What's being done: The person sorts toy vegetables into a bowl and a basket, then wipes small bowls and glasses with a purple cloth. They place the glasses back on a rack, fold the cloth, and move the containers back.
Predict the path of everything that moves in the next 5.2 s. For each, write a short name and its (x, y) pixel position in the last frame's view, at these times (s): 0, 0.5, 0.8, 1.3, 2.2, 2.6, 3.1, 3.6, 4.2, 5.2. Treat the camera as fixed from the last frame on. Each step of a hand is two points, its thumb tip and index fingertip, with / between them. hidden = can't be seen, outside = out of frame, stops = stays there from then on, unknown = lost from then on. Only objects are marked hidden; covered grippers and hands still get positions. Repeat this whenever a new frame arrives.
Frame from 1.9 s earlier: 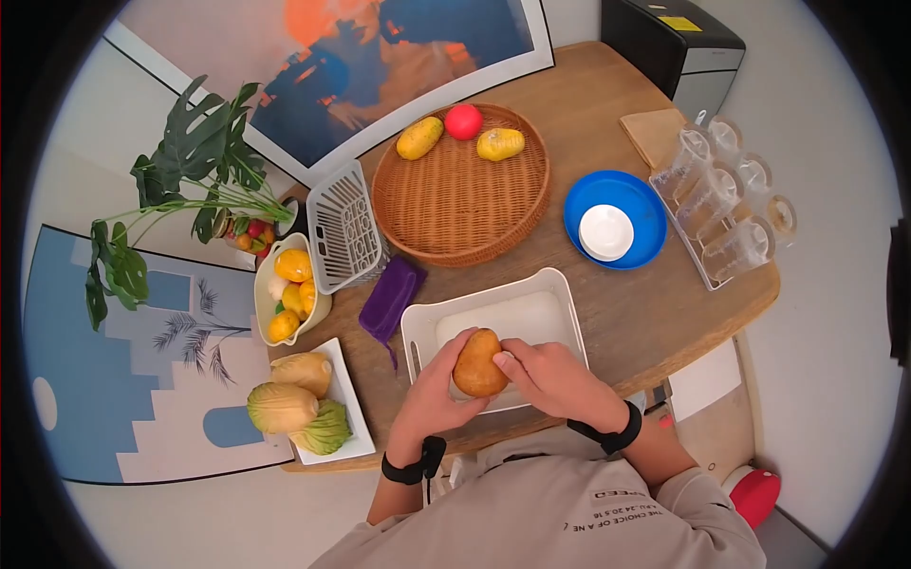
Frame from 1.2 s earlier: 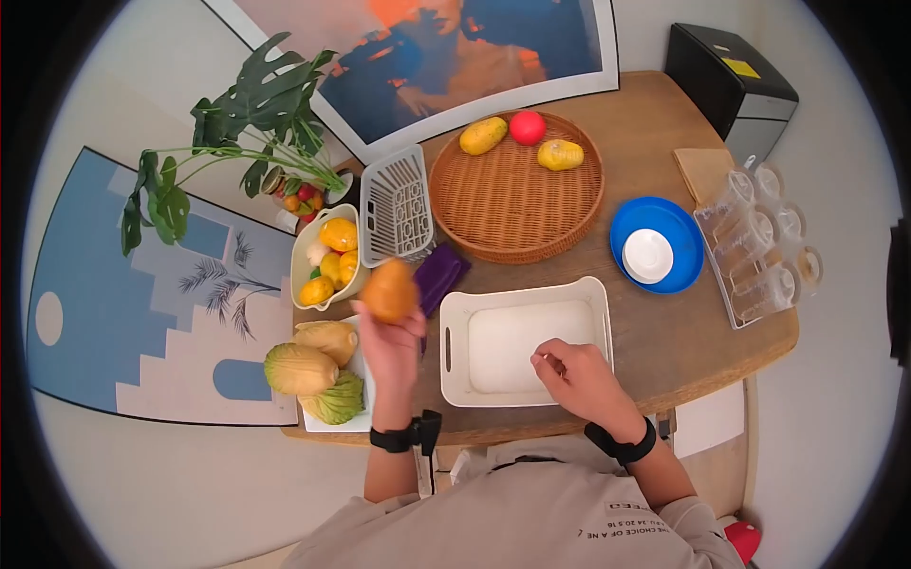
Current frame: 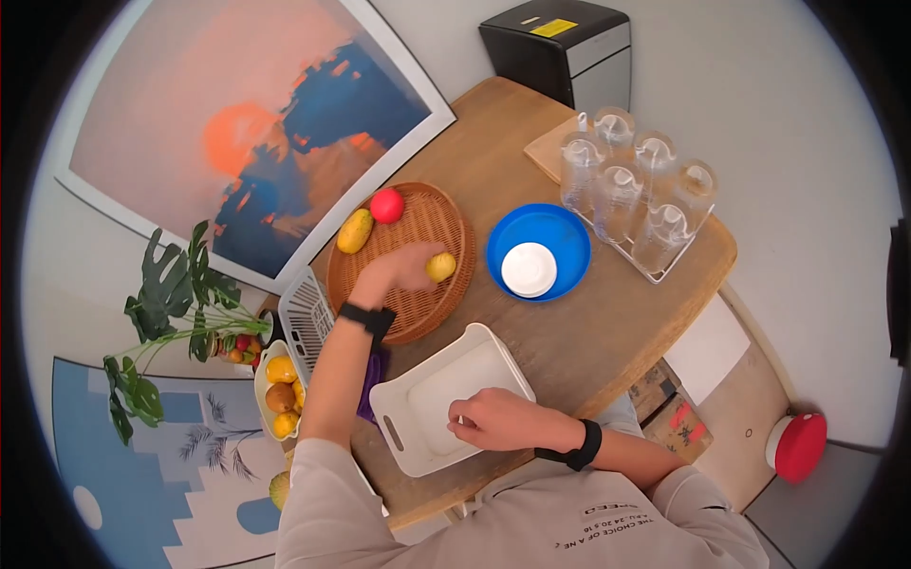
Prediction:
small yellow toy mango: (438, 266) (438, 425) (441, 423) (333, 399) (266, 401) stops
long yellow toy mango: (354, 230) (354, 230) (354, 230) (354, 230) (354, 230) (367, 227) (378, 299) (425, 415) (439, 421) (289, 408)
left hand: (433, 283)/(443, 254) (451, 446)/(419, 389) (451, 446)/(428, 396) (341, 415)/(329, 395) (356, 315)/(345, 302) (386, 247)/(355, 211) (387, 296)/(372, 276) (425, 441)/(402, 404) (437, 446)/(409, 403) (279, 423)/(293, 399)
right hand: (454, 427)/(462, 424) (455, 436)/(431, 403) (442, 438)/(422, 395) (441, 412)/(470, 430) (444, 426)/(466, 429) (448, 423)/(470, 425) (449, 426)/(454, 414) (449, 432)/(418, 393) (447, 432)/(438, 388) (437, 419)/(451, 417)

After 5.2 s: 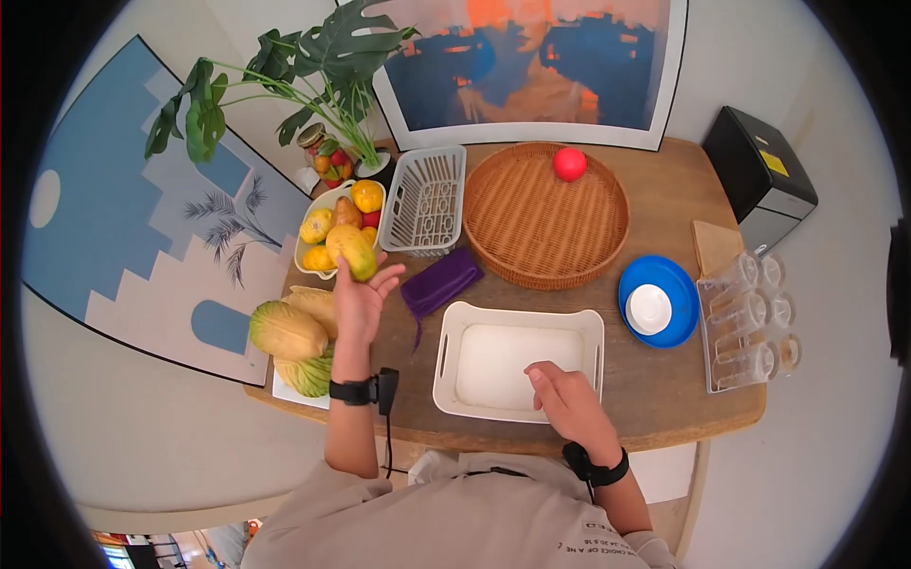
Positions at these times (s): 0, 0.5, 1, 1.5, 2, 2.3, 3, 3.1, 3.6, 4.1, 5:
long yellow toy mango: (350, 250) (359, 233) stops
red toy apple: (569, 164) (569, 164) (580, 159) (566, 179) (552, 186) (541, 326) (507, 382) (510, 374) (350, 256) (286, 238) (286, 238)
white plastic bin: (518, 363) (518, 363) (518, 363) (518, 363) (518, 363) (518, 363) (518, 363) (518, 363) (518, 363) (515, 363) (688, 203)
left hand: (340, 258)/(367, 247) (517, 257)/(516, 246) (597, 179)/(585, 146) (586, 184)/(582, 149) (568, 200)/(570, 175) (534, 323)/(547, 285) (501, 385)/(513, 349) (497, 372)/(508, 341) (336, 263)/(358, 250) (404, 317)/(412, 313) (272, 215)/(271, 216)
right hand: (535, 372)/(531, 377) (531, 383)/(534, 384) (534, 386)/(536, 387) (531, 387)/(531, 386) (531, 388)/(532, 376) (545, 381)/(578, 324) (511, 403)/(518, 356) (511, 400)/(518, 345) (535, 380)/(531, 375) (598, 405)/(577, 382) (734, 322)/(749, 318)

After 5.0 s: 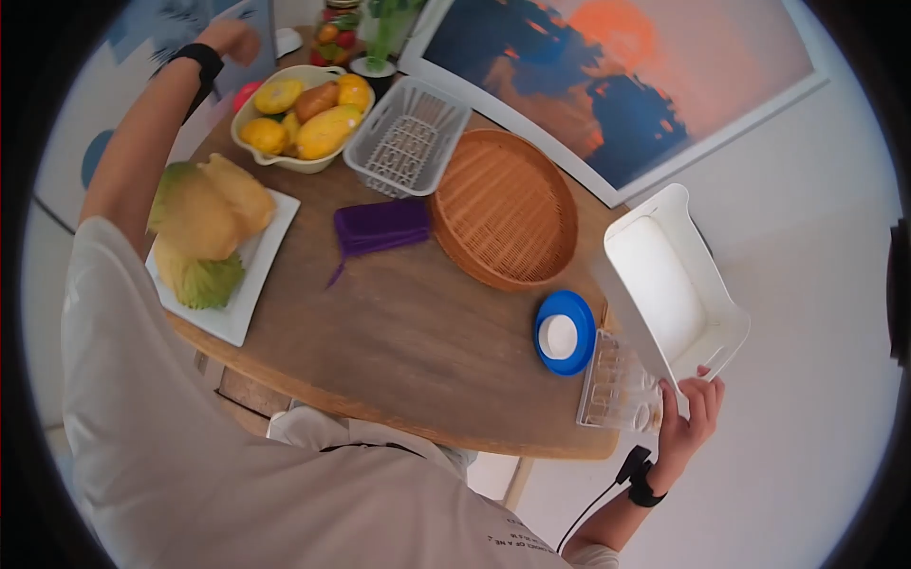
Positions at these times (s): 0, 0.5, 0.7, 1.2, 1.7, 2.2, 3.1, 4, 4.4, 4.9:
red toy apple: (246, 97) (244, 92) (246, 89) (247, 78) (295, 110) stops
white plastic bin: (669, 289) (672, 280) (644, 246) (611, 251) (604, 252) stops
purple cloth: (382, 225) (382, 225) (382, 225) (382, 225) (382, 225) (382, 225) (390, 224) (403, 334) (447, 391) (542, 443)
stack of small white bowls: (558, 336) (558, 336) (558, 336) (558, 336) (558, 336) (556, 331) (505, 361) (489, 311) stops
left hand: (239, 59)/(235, 59) (270, 90)/(259, 92) (271, 79)/(260, 79) (257, 96)/(270, 69) (307, 124)/(317, 76) (444, 400)/(452, 362) (365, 243)/(370, 229) (392, 337)/(401, 321) (441, 374)/(447, 361) (495, 341)/(506, 317)
right hand: (663, 386)/(679, 389) (665, 346)/(677, 349) (639, 290)/(651, 295) (599, 270)/(608, 280) (575, 343)/(586, 334) (544, 340)/(585, 317) (494, 377)/(529, 338) (483, 335)/(530, 306) (497, 399)/(497, 383) (585, 435)/(573, 434)

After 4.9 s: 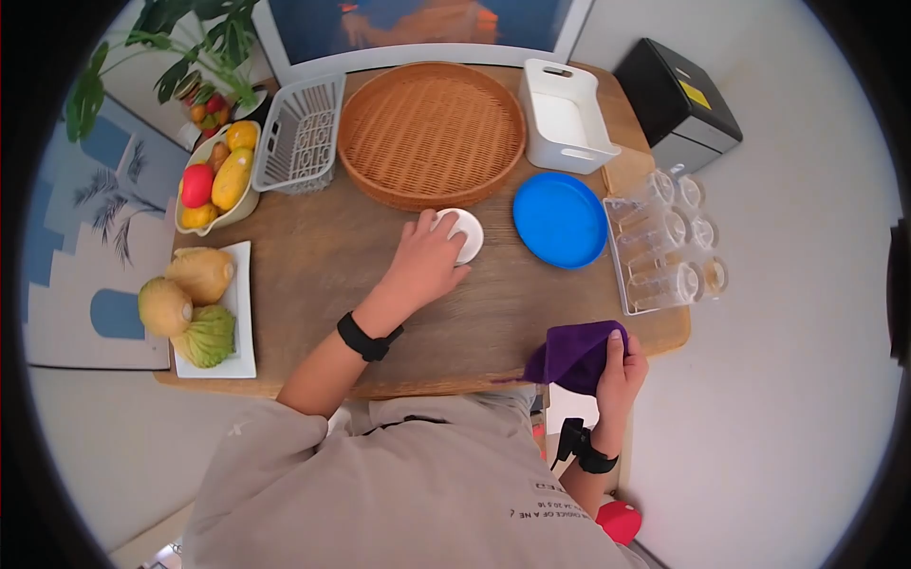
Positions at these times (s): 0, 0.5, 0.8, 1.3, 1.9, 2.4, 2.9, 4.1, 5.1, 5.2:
purple cloth: (576, 356) (585, 362) (593, 354) (453, 327) (396, 325) (401, 338) (440, 384) (441, 336) (427, 347) (429, 346)
small white bowl: hidden (457, 231) (441, 314) (415, 325) (421, 328) (410, 326) (410, 326) (437, 314) hidden hidden
left hand: (462, 265)/(461, 235) (449, 255)/(455, 242) (429, 339)/(438, 323) (410, 356)/(420, 341) (367, 332)/(351, 314) (372, 358)/(394, 328) (376, 377)/(399, 361) (421, 334)/(425, 312) (416, 316)/(421, 311) (417, 319)/(422, 306)
right hand: (613, 332)/(602, 335) (634, 338)/(616, 326) (622, 335)/(615, 303) (453, 332)/(462, 285) (430, 339)/(439, 332) (452, 350)/(461, 324) (489, 398)/(484, 383) (436, 334)/(447, 312) (430, 315)/(430, 311) (430, 316)/(433, 306)

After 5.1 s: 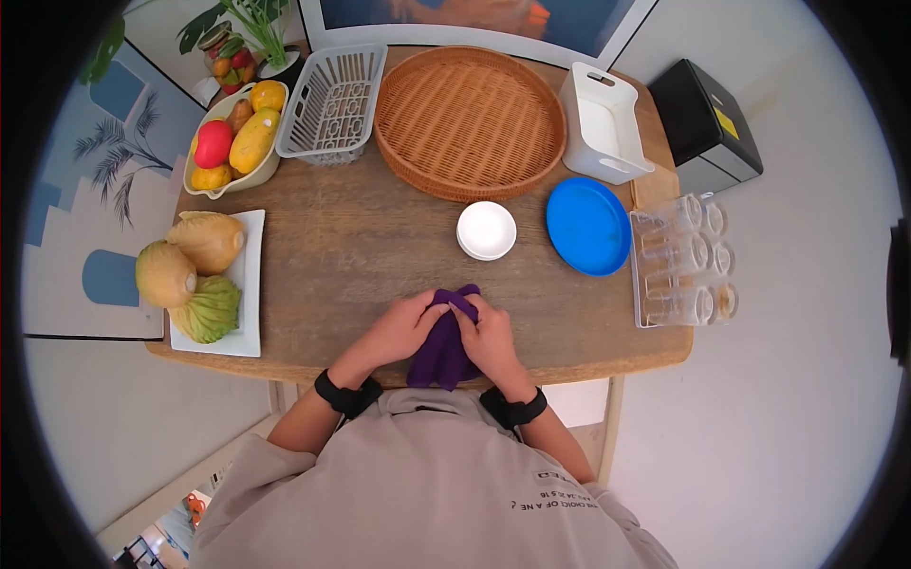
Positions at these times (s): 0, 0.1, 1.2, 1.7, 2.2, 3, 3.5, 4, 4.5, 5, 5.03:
purple cloth: (447, 340) (448, 339) (552, 331) (569, 329) (582, 349) (445, 353) (443, 395) (445, 332) (456, 355) (447, 362) (447, 364)
small white bowl: hidden hidden (360, 241) (353, 215) stops
small white bowl: hidden hidden hidden hidden (478, 228) (458, 277) (438, 324) hidden hidden hidden hidden
left hand: (444, 309)/(447, 304) (444, 312)/(448, 298) (345, 242)/(345, 245) (366, 200)/(347, 197) (466, 229)/(444, 243) (387, 281)/(384, 297) (401, 395)/(405, 379) (428, 323)/(410, 306) (444, 338)/(442, 336) (431, 327)/(441, 334) (430, 329)/(441, 336)
right hand: (456, 309)/(456, 304) (456, 310)/(458, 300) (587, 327)/(593, 314) (596, 352)/(604, 339) (610, 355)/(610, 364) (483, 362)/(477, 346) (499, 409)/(492, 383) (458, 334)/(475, 324) (468, 332)/(473, 320) (457, 345)/(464, 331) (458, 345)/(462, 329)

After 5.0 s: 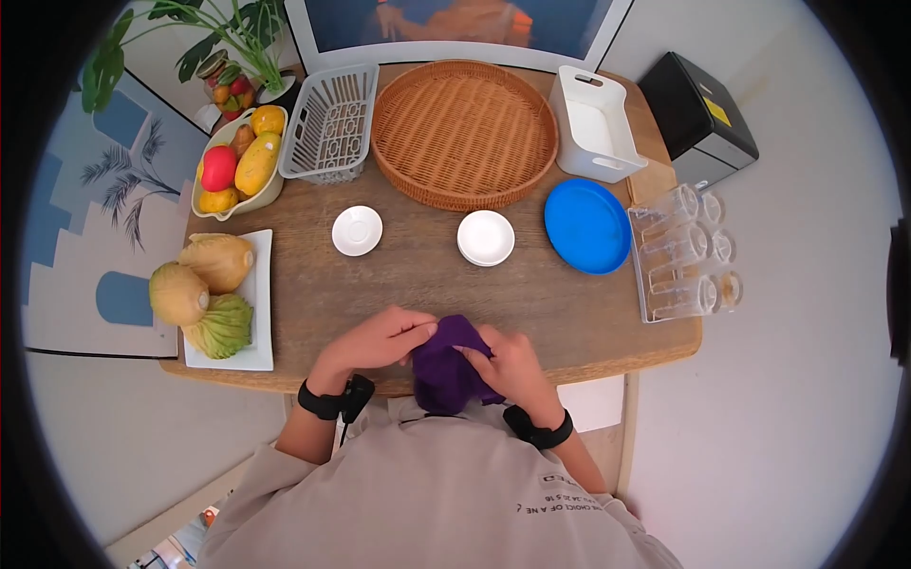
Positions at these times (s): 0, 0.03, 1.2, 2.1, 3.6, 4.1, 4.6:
purple cloth: (453, 366) (453, 367) (601, 343) (584, 358) (465, 341) (459, 346) (466, 333)
small white bowl: hidden hidden hidden (481, 237) hidden hidden (413, 300)
left hand: (435, 332)/(446, 339) (435, 334)/(446, 340) (323, 286)/(316, 275) (465, 243)/(446, 259) (462, 325)/(478, 290) (436, 321)/(447, 304) (392, 308)/(392, 287)
right hand: (462, 348)/(468, 335) (463, 348)/(467, 332) (610, 340)/(597, 318) (574, 348)/(578, 315) (488, 325)/(488, 281) (492, 315)/(489, 293) (514, 323)/(520, 308)

